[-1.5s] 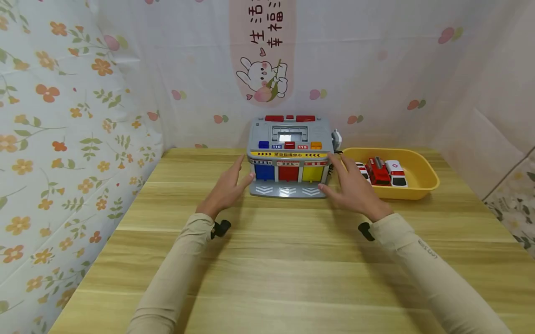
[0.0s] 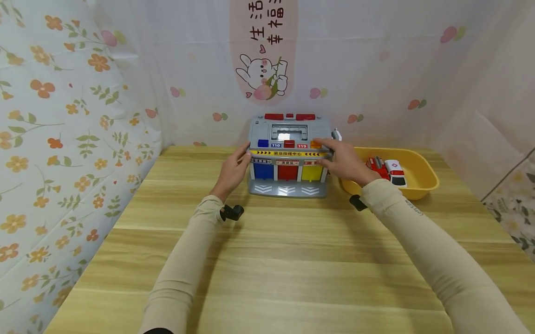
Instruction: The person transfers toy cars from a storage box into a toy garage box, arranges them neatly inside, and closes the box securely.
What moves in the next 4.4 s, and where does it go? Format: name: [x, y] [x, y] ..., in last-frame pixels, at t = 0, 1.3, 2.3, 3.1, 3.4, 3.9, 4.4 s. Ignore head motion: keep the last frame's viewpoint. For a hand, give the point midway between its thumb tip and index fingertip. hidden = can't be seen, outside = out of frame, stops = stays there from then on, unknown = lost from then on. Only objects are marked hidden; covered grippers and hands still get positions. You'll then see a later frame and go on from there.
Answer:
right hand: [319, 151] [319, 152] [319, 152] [319, 152] [319, 152] [322, 148] [331, 147]

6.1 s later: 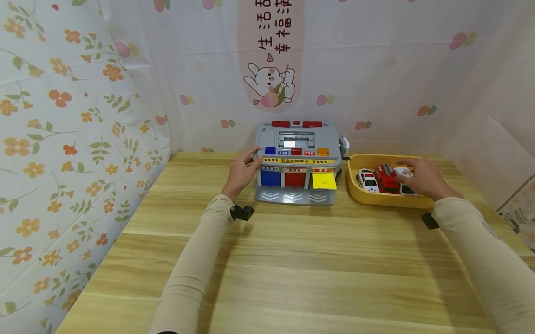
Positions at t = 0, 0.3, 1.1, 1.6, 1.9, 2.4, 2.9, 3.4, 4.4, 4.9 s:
white toy ambulance: [405, 180] [406, 181] [407, 179] [407, 178] [408, 178] [410, 174] [408, 170] [393, 168] [372, 176] [360, 183]
right hand: [401, 170] [404, 177] [406, 182] [406, 182] [406, 182] [408, 177] [404, 172] [388, 170] [368, 177] [357, 183]

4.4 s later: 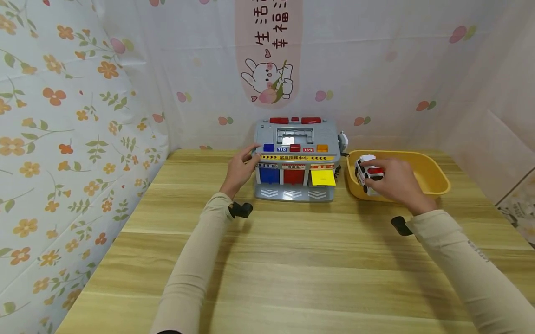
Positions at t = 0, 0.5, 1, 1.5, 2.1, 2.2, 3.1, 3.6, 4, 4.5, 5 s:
white toy ambulance: [370, 173] [359, 180] [349, 188] [338, 200] [325, 196] [324, 197] [320, 196] [320, 192] stops
right hand: [367, 173] [356, 180] [347, 189] [335, 200] [322, 195] [322, 196] [318, 198] [320, 204] [320, 202] [324, 209] [328, 205]

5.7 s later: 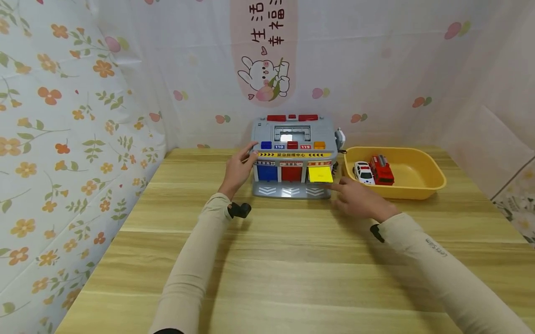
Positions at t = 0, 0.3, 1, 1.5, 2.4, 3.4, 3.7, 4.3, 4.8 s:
left hand: [261, 145] [261, 145] [261, 145] [261, 146] [262, 146] [262, 146] [268, 140] [287, 150] [288, 151]
right hand: [333, 195] [341, 181] [327, 155] [323, 159] [323, 155] [325, 158] [326, 159] [327, 158] [331, 155]

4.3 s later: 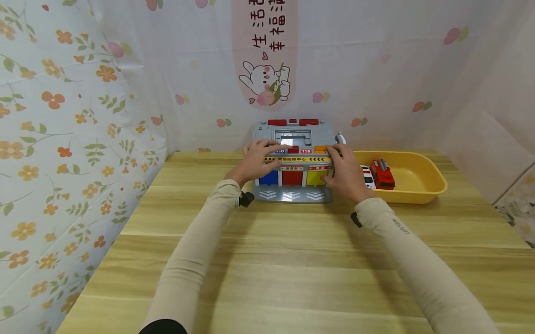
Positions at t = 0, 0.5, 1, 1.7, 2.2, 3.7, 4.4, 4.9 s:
left hand: [288, 153] [289, 155] [289, 155] [285, 152] [272, 150] stops
right hand: [327, 162] [331, 158] [353, 158] [383, 171] [382, 178] [385, 172] [385, 171] [376, 175]

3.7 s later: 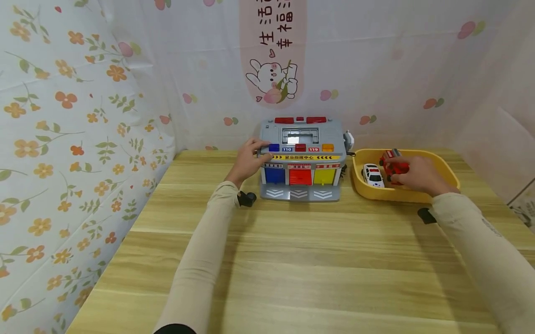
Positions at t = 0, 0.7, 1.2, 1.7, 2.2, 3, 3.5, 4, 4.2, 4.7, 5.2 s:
red toy fire truck: [395, 166] [395, 165] [389, 167] [375, 173] [356, 186] [325, 198] [313, 198] [305, 199] [303, 198] [301, 194] [300, 192]
right hand: [394, 170] [394, 169] [386, 174] [373, 181] [351, 195] [322, 207] [309, 208] [301, 205] [301, 202] [302, 199] [301, 195]

